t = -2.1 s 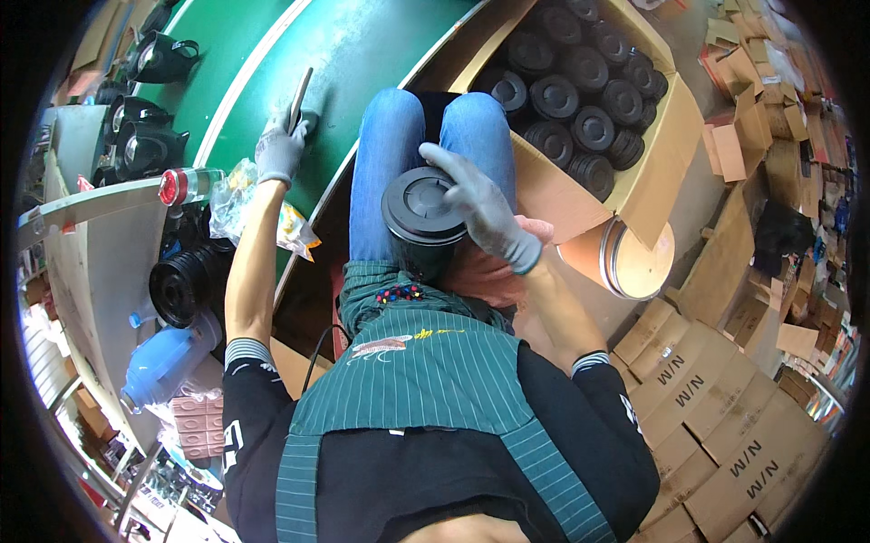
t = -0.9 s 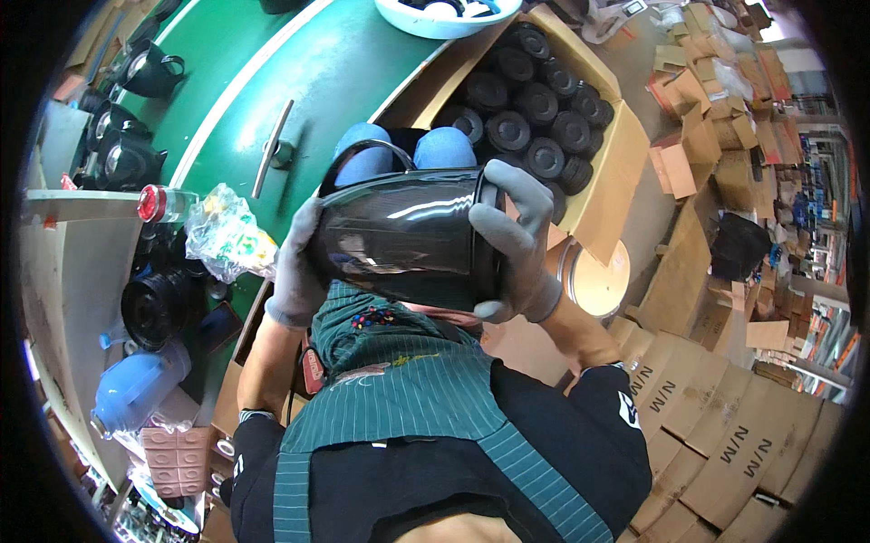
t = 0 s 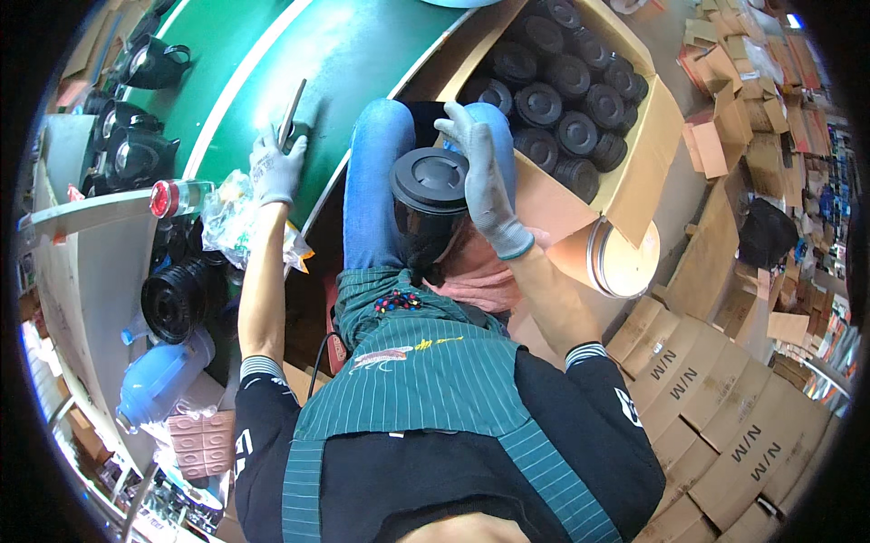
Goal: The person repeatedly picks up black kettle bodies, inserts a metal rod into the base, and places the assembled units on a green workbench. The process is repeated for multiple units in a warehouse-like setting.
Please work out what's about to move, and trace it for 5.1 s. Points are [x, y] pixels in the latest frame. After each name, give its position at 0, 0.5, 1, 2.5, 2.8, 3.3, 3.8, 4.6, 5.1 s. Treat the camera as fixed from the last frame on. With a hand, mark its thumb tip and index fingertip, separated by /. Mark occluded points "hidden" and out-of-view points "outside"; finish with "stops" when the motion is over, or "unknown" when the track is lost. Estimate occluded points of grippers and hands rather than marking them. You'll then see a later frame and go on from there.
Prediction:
metal T-handle wrench: [291, 119] [457, 163] [451, 172] [423, 228] [421, 212] [418, 187] [404, 194] [417, 217] [435, 206]
black kettle body: [430, 214] [424, 251] stops
left hand: [301, 138]/[267, 123] [418, 188]/[442, 141] [441, 198]/[415, 144] [366, 98]/[368, 81] [442, 222]/[419, 220] [430, 210]/[376, 215] [425, 213]/[367, 216] [412, 245]/[389, 205] [410, 237]/[423, 182]
right hand: [476, 128]/[450, 107] [548, 138]/[491, 122] [469, 134]/[448, 122] [443, 121]/[393, 104] [435, 83]/[366, 93] [503, 105]/[469, 93] [406, 114]/[374, 119] [498, 163]/[499, 198] [492, 224]/[504, 256]

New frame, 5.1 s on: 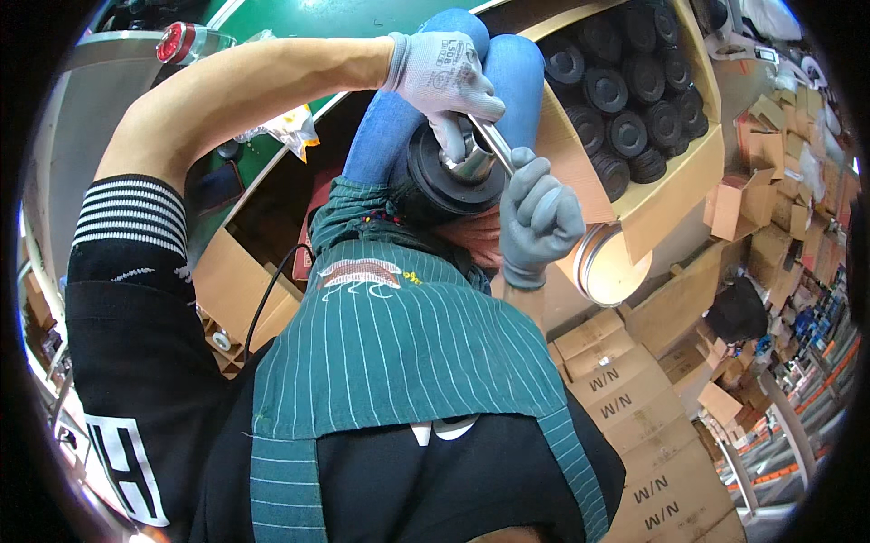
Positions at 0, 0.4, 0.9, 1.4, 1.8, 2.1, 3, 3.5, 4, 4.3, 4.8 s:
metal T-handle wrench: [483, 138] [470, 136] [493, 157] [483, 100] [319, 12] [327, 5] stops
black kettle body: [442, 187] [442, 187] [442, 187] [442, 187] [449, 166] [481, 143] outside hidden hidden hidden hidden
left hand: [435, 161]/[471, 109] [489, 105]/[452, 88] [542, 117]/[508, 110] [475, 47]/[448, 55] [328, 15]/[316, 13] [337, 39]/[312, 5] outside unknown
right hand: [540, 182]/[535, 220] [495, 241]/[517, 220] [498, 285]/[502, 274] [512, 206]/[538, 152] [455, 215]/[493, 136] [486, 195]/[543, 126] [494, 61]/[456, 74] [505, 66]/[448, 78] [507, 64]/[448, 65] [501, 61]/[441, 63] [476, 43]/[425, 39]

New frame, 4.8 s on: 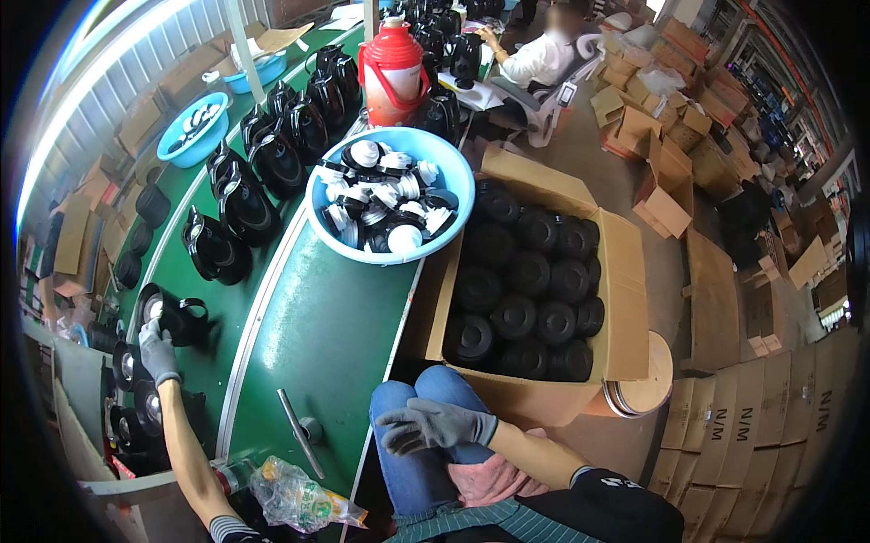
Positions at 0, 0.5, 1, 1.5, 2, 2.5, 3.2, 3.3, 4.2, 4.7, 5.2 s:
black kettle body: [171, 318] [328, 400] [483, 470] [397, 504] [336, 464] [396, 457] [430, 501] [428, 502] [424, 493] [437, 506] [453, 500]
round black base cap: hidden hidden hidden [622, 391] [565, 356] [563, 360] [498, 508] [496, 512] [514, 533] outside [520, 479]
left hand: [164, 332]/[155, 320] [329, 458]/[337, 451] [332, 459]/[301, 442] [355, 474]/[345, 455] [358, 472]/[347, 456] [389, 468]/[380, 449] [396, 488]/[392, 466] [393, 487]/[391, 464] [389, 466]/[390, 452] [401, 468]/[401, 455] [399, 490]/[391, 475]
right hand: [406, 403]/[376, 424] [384, 457]/[355, 437] [516, 497]/[533, 479] outside [549, 361]/[585, 332] [547, 386]/[567, 330] [511, 532]/[478, 491] [509, 533]/[483, 498] [484, 535]/[473, 479] outside [512, 460]/[486, 414]

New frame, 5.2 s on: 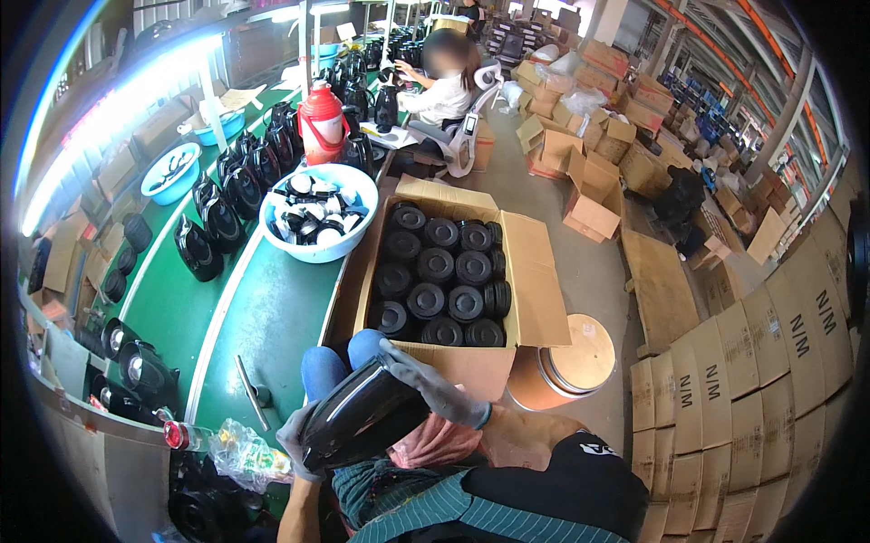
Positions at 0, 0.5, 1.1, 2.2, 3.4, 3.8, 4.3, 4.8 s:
metal T-handle wrench: [254, 394] [254, 394] [254, 394] [254, 394] [252, 388] [343, 391] [357, 378] [370, 412]
black kettle body: [362, 415] [357, 407] [368, 428] [330, 419] [343, 422] [339, 399] stops
round black base cap: [405, 379] [395, 367] [411, 402] [389, 397] [357, 412] stops
left hand: [322, 417]/[316, 405] [315, 415]/[298, 397] [306, 427]/[303, 410] [305, 428]/[304, 414] [267, 397]/[239, 384] [330, 404]/[328, 373] [388, 415]/[347, 372] [383, 348]/[398, 343]
right hand: [397, 364]/[384, 342] [387, 359]/[365, 338] [383, 366]/[363, 385] [407, 424]/[389, 361] [375, 431]/[341, 388] [403, 341]/[368, 345] [342, 359]/[323, 361] [393, 495]/[390, 483]

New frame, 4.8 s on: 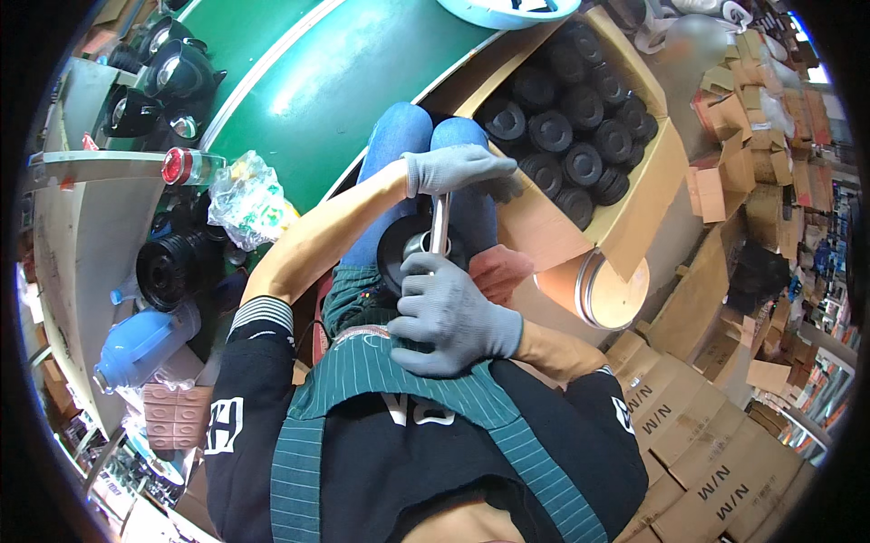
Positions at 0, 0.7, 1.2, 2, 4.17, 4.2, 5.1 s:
metal T-handle wrench: [438, 233] [301, 130] stops
black kettle body: [412, 255] [416, 256] [411, 146] outside outside stops
round black base cap: [415, 248] [418, 231] [488, 111] hidden hidden hidden hidden
left hand: [499, 166]/[514, 169] [309, 142]/[299, 138] [367, 235]/[337, 204] outside outside outside [195, 74]/[180, 57]
right hand: [402, 351]/[409, 335] [420, 280]/[435, 216] [510, 141]/[471, 131] [431, 130]/[394, 140] [363, 45]/[367, 20] stops

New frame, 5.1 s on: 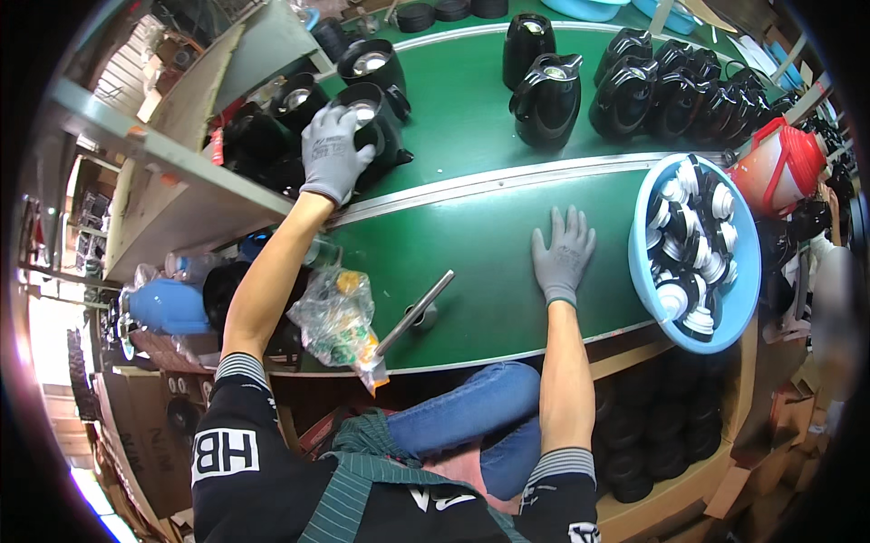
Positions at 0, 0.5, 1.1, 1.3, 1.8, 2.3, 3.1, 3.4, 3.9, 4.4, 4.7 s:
black kettle body: [370, 129] [411, 142] [476, 491] [454, 477] [436, 387] [447, 399] [438, 448] [422, 450] [421, 454] [408, 467] [406, 467]
round black base cap: hidden hidden [595, 433] [595, 433] [594, 395] [554, 490] [502, 491] outside outside [452, 538] outside
left hand: [363, 145]/[358, 114] [367, 172]/[376, 153] [388, 443]/[418, 457] [418, 446]/[436, 425] [411, 393]/[431, 386] [421, 393]/[447, 384] [401, 422]/[417, 400] [381, 385]/[401, 373] [376, 385]/[404, 374] [379, 440]/[406, 405] [389, 428]/[408, 400]
right hand: [538, 232]/[557, 208] [530, 282]/[553, 233] outside/[531, 518] [468, 532]/[509, 505] [564, 394]/[607, 381] [518, 511]/[579, 453] [483, 509]/[511, 467] outside/[520, 506] outside/[497, 514] [468, 535]/[500, 487] outside/[496, 517]

